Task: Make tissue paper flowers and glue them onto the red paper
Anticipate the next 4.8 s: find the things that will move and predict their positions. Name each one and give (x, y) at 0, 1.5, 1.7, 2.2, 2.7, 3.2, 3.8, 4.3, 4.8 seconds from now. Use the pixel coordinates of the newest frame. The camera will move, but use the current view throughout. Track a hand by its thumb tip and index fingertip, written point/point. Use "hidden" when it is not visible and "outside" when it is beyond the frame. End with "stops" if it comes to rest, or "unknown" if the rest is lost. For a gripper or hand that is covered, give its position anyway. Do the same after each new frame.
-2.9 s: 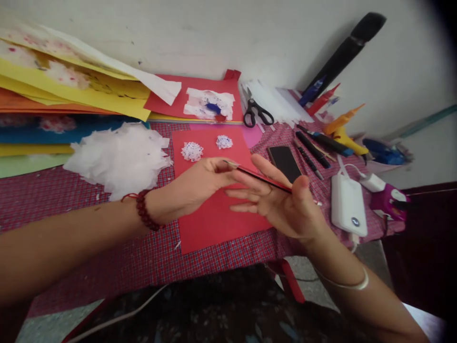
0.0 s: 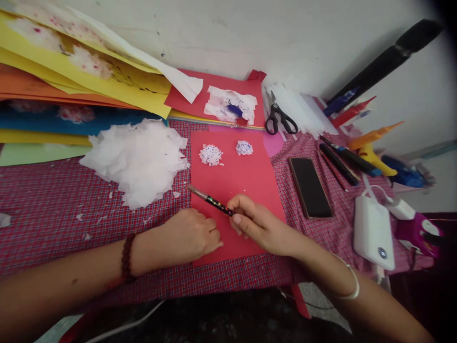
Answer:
black patterned marker pen: (220, 206) (248, 185) (252, 188) (253, 184) (278, 173) (268, 186) (289, 178) (280, 177) (270, 189)
grey pen cap: hidden (265, 206) (277, 204) (274, 205) (248, 194) (233, 186) (253, 174) (243, 178) (234, 193)
left hand: (221, 237)/(206, 244) (218, 240)/(206, 245) (220, 242)/(205, 246) (225, 267)/(203, 247) (221, 242)/(205, 244) (222, 243)/(221, 244) (240, 258)/(246, 249) (241, 263)/(234, 242) (232, 206)/(223, 194)
right hand: (229, 219)/(229, 221) (254, 190)/(244, 176) (262, 188)/(255, 189) (262, 186)/(258, 186) (269, 182)/(263, 178) (267, 174)/(250, 185) (292, 164)/(272, 172) (267, 171)/(261, 172) (252, 186)/(251, 192)

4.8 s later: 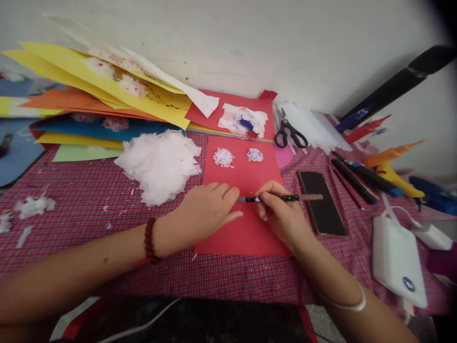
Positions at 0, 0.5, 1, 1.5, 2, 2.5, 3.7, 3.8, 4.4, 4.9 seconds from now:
black patterned marker pen: (277, 198) (276, 220) (265, 208) (271, 204) (303, 183) (319, 173) (295, 168) (295, 168) (264, 204) (254, 205)
grey pen cap: (241, 199) (237, 205) (232, 212) (236, 207) (234, 208) hidden (211, 230) (209, 222) (221, 222) (220, 217)
left hand: (239, 212)/(231, 200) (231, 222)/(226, 229) (239, 214)/(218, 216) (242, 210)/(222, 209) (242, 209)/(228, 207) (224, 275)/(228, 265) (216, 230)/(199, 242) (212, 222)/(203, 237) (219, 224)/(209, 232) (220, 217)/(207, 222)
right hand: (259, 193)/(258, 199) (270, 213)/(246, 233) (255, 195)/(246, 215) (261, 190)/(256, 212) (302, 163)/(289, 179) (304, 167)/(312, 169) (295, 164)/(290, 165) (300, 163)/(293, 166) (268, 197)/(257, 203) (256, 203)/(244, 205)

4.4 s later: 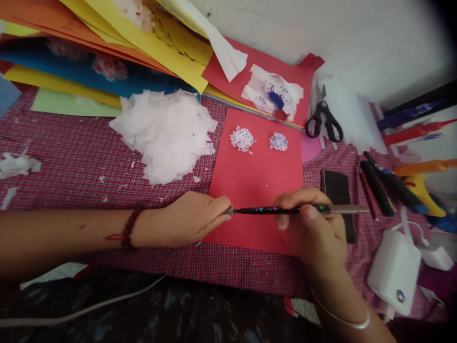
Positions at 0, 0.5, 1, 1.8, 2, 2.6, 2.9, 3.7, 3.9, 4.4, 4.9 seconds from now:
black patterned marker pen: (294, 210) (278, 207) (275, 212) (398, 176) (369, 174) (319, 163) (322, 163) (315, 186) (310, 183) (295, 185) (289, 189)
grey pen cap: (229, 212) (230, 207) (232, 211) (272, 148) (272, 148) hidden hidden (258, 173) (258, 174) (258, 174) (257, 188)
left hand: (229, 216)/(216, 222) (232, 211)/(215, 212) (231, 211)/(218, 215) (226, 215)/(222, 219) (229, 213)/(225, 215) (269, 150)/(270, 153) (267, 150)/(265, 157) (254, 176)/(251, 168) (255, 178)/(252, 170) (256, 178)/(258, 176) (258, 189)/(240, 186)
right hand: (303, 203)/(285, 206) (283, 206)/(268, 206) (277, 200)/(270, 216) (373, 171)/(377, 165) (374, 162)/(353, 164) (342, 155)/(319, 158) (339, 156)/(319, 158) (328, 172)/(313, 182) (319, 171)/(309, 180) (300, 177)/(293, 182) (294, 178)/(290, 188)

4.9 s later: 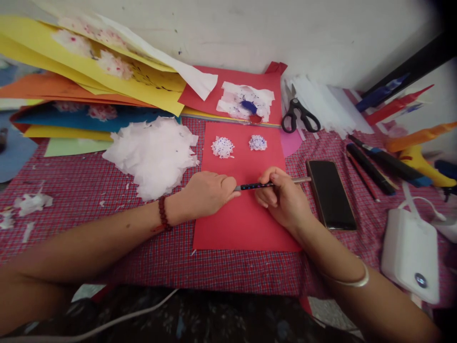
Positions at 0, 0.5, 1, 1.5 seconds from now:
grey pen cap: (238, 189) (239, 192) (235, 183) (237, 176)
left hand: (240, 190)/(226, 190) (242, 197)/(227, 194) (199, 206)/(186, 212) (194, 206)/(186, 211)

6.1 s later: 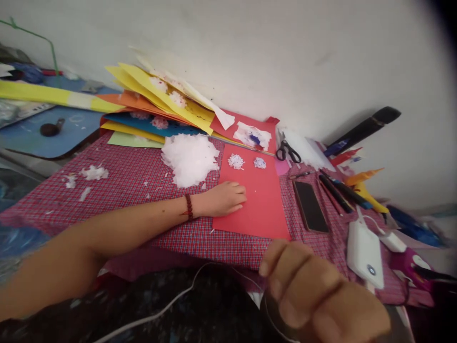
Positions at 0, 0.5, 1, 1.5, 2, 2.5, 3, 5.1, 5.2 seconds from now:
left hand: (243, 206)/(242, 205) (244, 208)/(245, 204) (241, 205)/(246, 206) (240, 200)/(245, 202) (236, 203)/(245, 198) (234, 198)/(244, 199) (238, 204)/(242, 207) stops
right hand: outside/(286, 311) (263, 179)/(258, 180) (264, 179)/(258, 180) (265, 181)/(260, 182) (267, 181)/(261, 182) (266, 182)/(259, 182) (286, 184)/(277, 180) (341, 186)/(342, 184) (341, 188)/(341, 184)

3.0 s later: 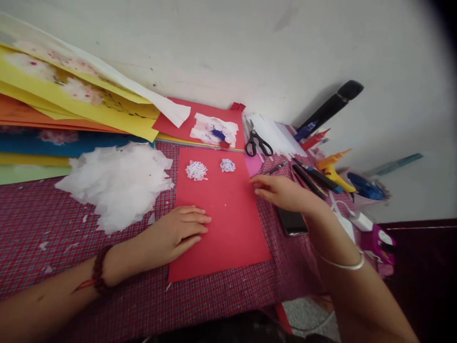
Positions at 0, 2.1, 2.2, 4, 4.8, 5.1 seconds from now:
wooden paintbrush: hidden hidden hidden (334, 152) (265, 161) (226, 166)
right hand: (259, 190)/(248, 186) (313, 174)/(314, 171) (314, 176)/(313, 171) (332, 160)/(330, 146) unknown

